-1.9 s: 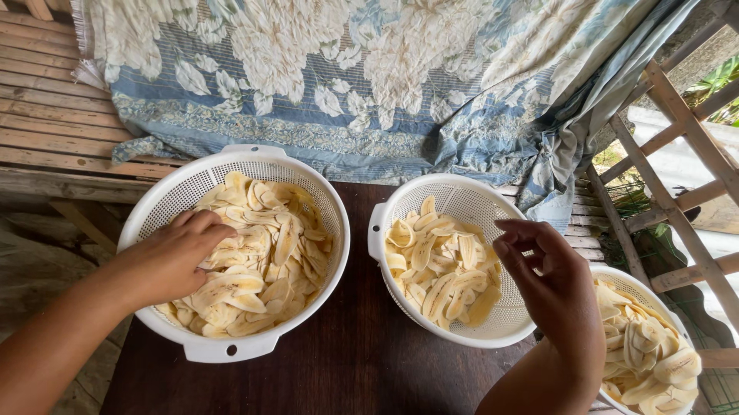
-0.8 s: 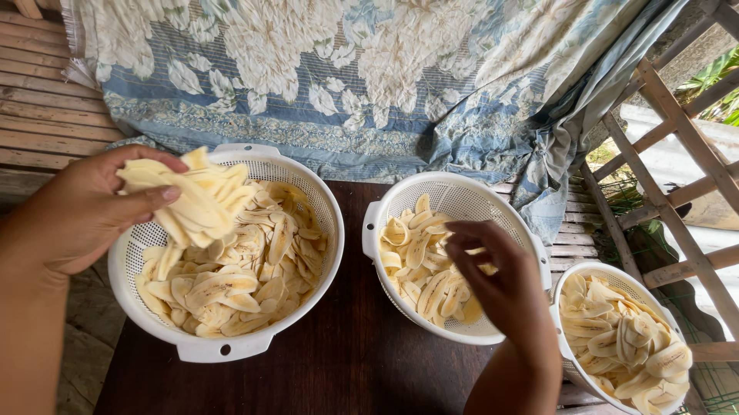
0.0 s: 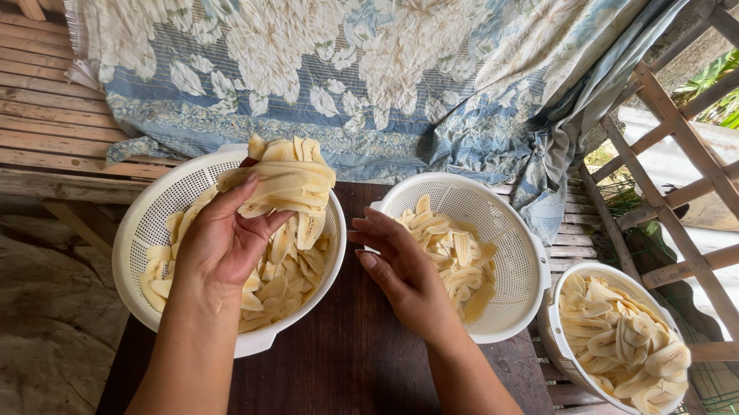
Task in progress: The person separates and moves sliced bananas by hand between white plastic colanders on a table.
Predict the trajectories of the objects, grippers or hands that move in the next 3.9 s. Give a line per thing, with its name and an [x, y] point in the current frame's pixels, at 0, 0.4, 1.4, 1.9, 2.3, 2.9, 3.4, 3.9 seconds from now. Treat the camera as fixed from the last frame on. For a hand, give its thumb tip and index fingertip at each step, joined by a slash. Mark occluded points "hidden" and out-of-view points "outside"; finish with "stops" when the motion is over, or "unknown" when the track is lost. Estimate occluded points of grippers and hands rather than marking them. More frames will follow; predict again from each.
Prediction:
bunch of banana slices: [283, 184] [298, 194] [263, 188] [278, 191] [270, 191] [316, 232] [306, 219] [301, 214]
small banana slice: hidden hidden hidden [328, 157] [414, 161] hidden hidden hidden
banana slice: hidden hidden hidden hidden hidden hidden [365, 180] [407, 164]
left hand: [248, 180]/[257, 162] [266, 196]/[272, 165] [229, 186]/[244, 163] [254, 188]/[264, 165] [251, 190]/[257, 165] [298, 231]/[310, 191] [291, 218]/[304, 179] [292, 207]/[292, 172]
right hand: [366, 259]/[366, 213] [333, 198]/[319, 175] [319, 158]/[308, 141] [333, 170]/[326, 145] [424, 166]/[419, 142] [356, 174]/[334, 166] [392, 178]/[379, 157] [426, 162]/[411, 138]

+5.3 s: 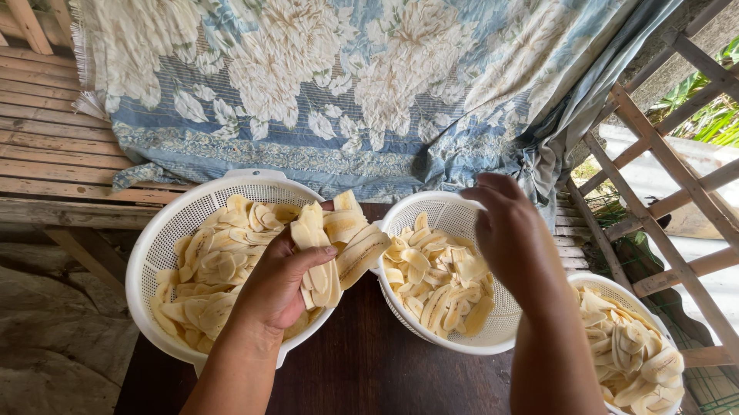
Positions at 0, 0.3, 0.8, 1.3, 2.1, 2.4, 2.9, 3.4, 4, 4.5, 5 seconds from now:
bunch of banana slices: [335, 246] [339, 254] [312, 226] [307, 232] [311, 227] [306, 229] [302, 228] [319, 234] [318, 235] [326, 237] [333, 242]
banana slice: hidden hidden [351, 241] [364, 161] hidden hidden hidden hidden hidden hidden hidden
banana slice: hidden hidden hidden hidden [351, 230] [347, 233] [437, 211] hidden hidden hidden hidden
banana slice: hidden hidden hidden hidden hidden hidden hidden [356, 224] [378, 237] hidden hidden
banana slice: hidden hidden hidden hidden hidden hidden hidden hidden [348, 220] [361, 235] [381, 243]
left hand: [329, 250]/[335, 213] [333, 255]/[341, 221] [298, 230]/[300, 193] [299, 225]/[301, 205] [319, 233]/[303, 187] [307, 231]/[299, 197] [304, 226]/[297, 204] [318, 234]/[314, 209] [306, 226]/[311, 204] [321, 232]/[319, 204] [330, 235]/[331, 207]
right hand: [474, 207]/[460, 192] [378, 217]/[371, 196] [365, 230]/[349, 214] [393, 152]/[379, 120] [368, 224]/[361, 206] [362, 223]/[350, 201] [461, 192]/[451, 176] [348, 238]/[352, 212] [387, 240]/[389, 218] [439, 230]/[439, 210] [388, 250]/[390, 209]

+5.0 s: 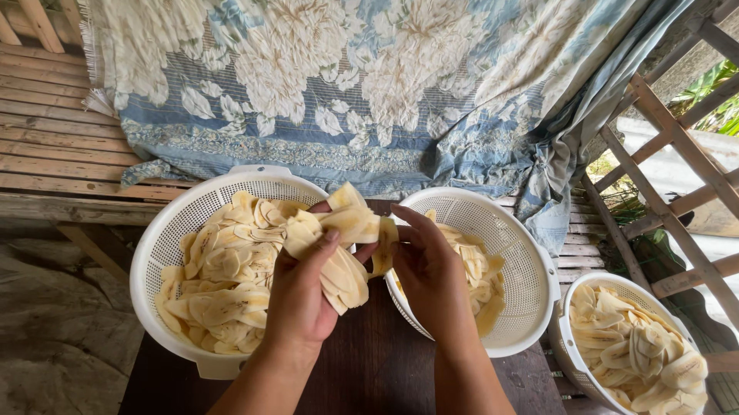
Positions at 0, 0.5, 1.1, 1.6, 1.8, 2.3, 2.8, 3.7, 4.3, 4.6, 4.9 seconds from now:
bunch of banana slices: [335, 244] [325, 241] [350, 258] [351, 256] [350, 257] [358, 276] [360, 276] [356, 271] [357, 277] stops
banana slice: [385, 246] [481, 221] hidden hidden hidden hidden hidden hidden hidden hidden hidden
banana slice: hidden hidden [375, 218] [373, 211] [373, 215] [394, 239] hidden hidden hidden hidden hidden
left hand: [332, 237]/[333, 208] [323, 233]/[324, 204] [349, 248]/[359, 225] [350, 247]/[357, 223] [351, 251]/[357, 227] [368, 258]/[378, 246] [369, 260]/[381, 244] [356, 252]/[373, 227] [365, 262]/[379, 240] [361, 261]/[373, 249] [354, 259]/[377, 243]
right hand: [392, 253]/[394, 211] [502, 212]/[487, 204] [408, 246]/[406, 220] [418, 243]/[415, 225] [423, 237]/[422, 218] [411, 254]/[405, 223] [449, 238]/[441, 210] [408, 260]/[412, 228] [432, 248]/[426, 234] [441, 237]/[435, 222] [388, 272]/[380, 246]

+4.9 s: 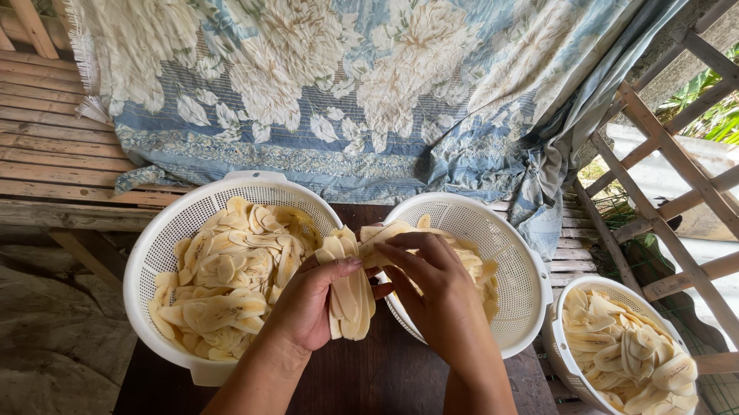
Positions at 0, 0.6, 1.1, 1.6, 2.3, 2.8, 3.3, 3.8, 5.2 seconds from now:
bunch of banana slices: [350, 280] [357, 290] [362, 300] [357, 294] [349, 285] [339, 274] [336, 266] [351, 282] [348, 290]
banana slice: hidden hidden hidden hidden [384, 246] [382, 257] [483, 242] hidden hidden
banana slice: hidden hidden hidden hidden hidden hidden [361, 243] [378, 273] [409, 269]
left hand: [350, 261]/[373, 245] [364, 277]/[383, 258] [376, 288]/[397, 254] [366, 281]/[390, 250] [353, 264]/[378, 233] [344, 239]/[355, 238] [328, 236]/[335, 231] [360, 251]/[371, 249] [381, 277]/[386, 266]
right hand: [384, 274]/[376, 248] [381, 280]/[376, 249] [388, 284]/[392, 253] [387, 277]/[390, 251] [394, 264]/[406, 254] [387, 260]/[398, 252] [495, 226]/[499, 217] [387, 263]/[381, 243] [421, 249]/[419, 245]

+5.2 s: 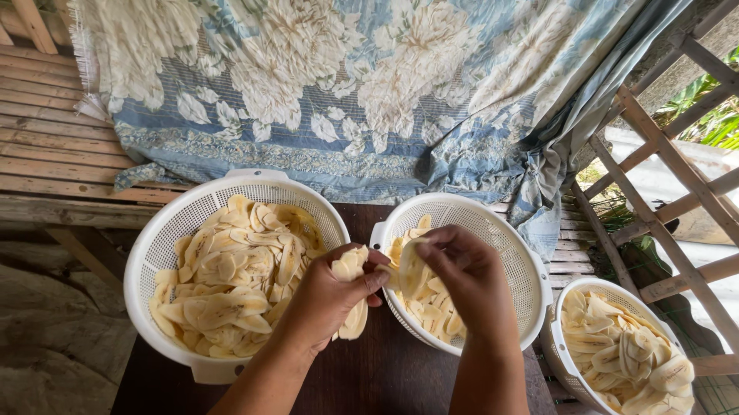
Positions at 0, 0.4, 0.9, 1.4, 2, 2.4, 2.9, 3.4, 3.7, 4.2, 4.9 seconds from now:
bunch of banana slices: [350, 288] [324, 253] [347, 271] [335, 260] [341, 273] [351, 249] [370, 244] [366, 261] [363, 265] [373, 288] [364, 286]
banana slice: [411, 267] [482, 249] hidden hidden hidden hidden hidden hidden hidden hidden hidden
banana slice: hidden hidden hidden hidden hidden hidden hidden hidden [379, 255] [417, 257] hidden
left hand: [383, 275]/[388, 264] [342, 254]/[347, 244] [347, 279]/[367, 259] [360, 265]/[361, 255] [339, 245]/[347, 237] [350, 255]/[349, 218] [376, 271]/[359, 211] [354, 244]/[371, 222] [345, 247]/[363, 225] [369, 255]/[377, 238] [378, 272]/[374, 237]
right hand: [423, 247]/[422, 244] [496, 232]/[498, 216] [382, 271]/[379, 251] [451, 221]/[448, 216] [451, 234]/[441, 226] [376, 267]/[376, 243] [382, 263]/[383, 243] [382, 262]/[378, 250] [395, 252]/[387, 247] [447, 236]/[443, 225] [490, 219]/[491, 201]

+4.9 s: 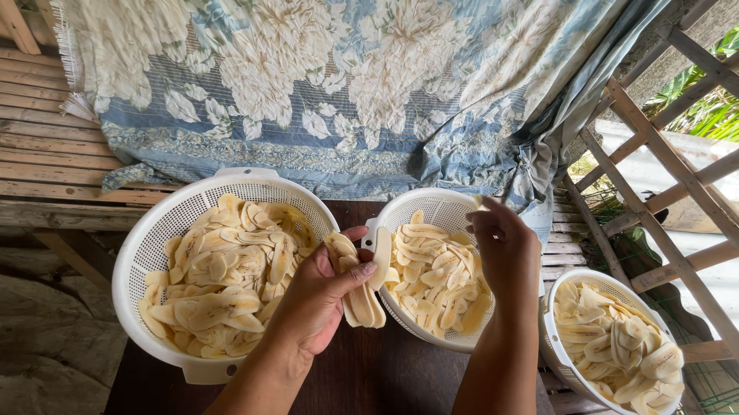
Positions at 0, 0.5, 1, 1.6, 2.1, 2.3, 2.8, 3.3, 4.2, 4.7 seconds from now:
bunch of banana slices: [356, 282] [355, 279] [365, 271] [342, 235] [360, 240] [365, 246] [335, 227] [332, 223] [354, 235] [335, 225]
banana slice: [381, 258] [379, 261] [417, 253] hidden hidden hidden hidden hidden hidden hidden
banana slice: hidden hidden hidden hidden [377, 246] [414, 232] hidden hidden hidden hidden
left hand: [369, 268]/[365, 234] [365, 265]/[363, 233] [357, 258]/[366, 237] [339, 241]/[351, 221] [364, 259]/[369, 234] [362, 256]/[371, 229] [344, 250]/[338, 215] [347, 254]/[335, 210] [357, 269]/[343, 214] [358, 264]/[328, 202]
right hand: [480, 213]/[481, 196] [453, 226]/[444, 209] [436, 226]/[429, 213] [366, 273]/[365, 246] [395, 248]/[387, 235] [444, 224]/[437, 210] [363, 269]/[361, 247] [361, 270]/[359, 251] [435, 228]/[428, 216] [366, 275]/[355, 245]

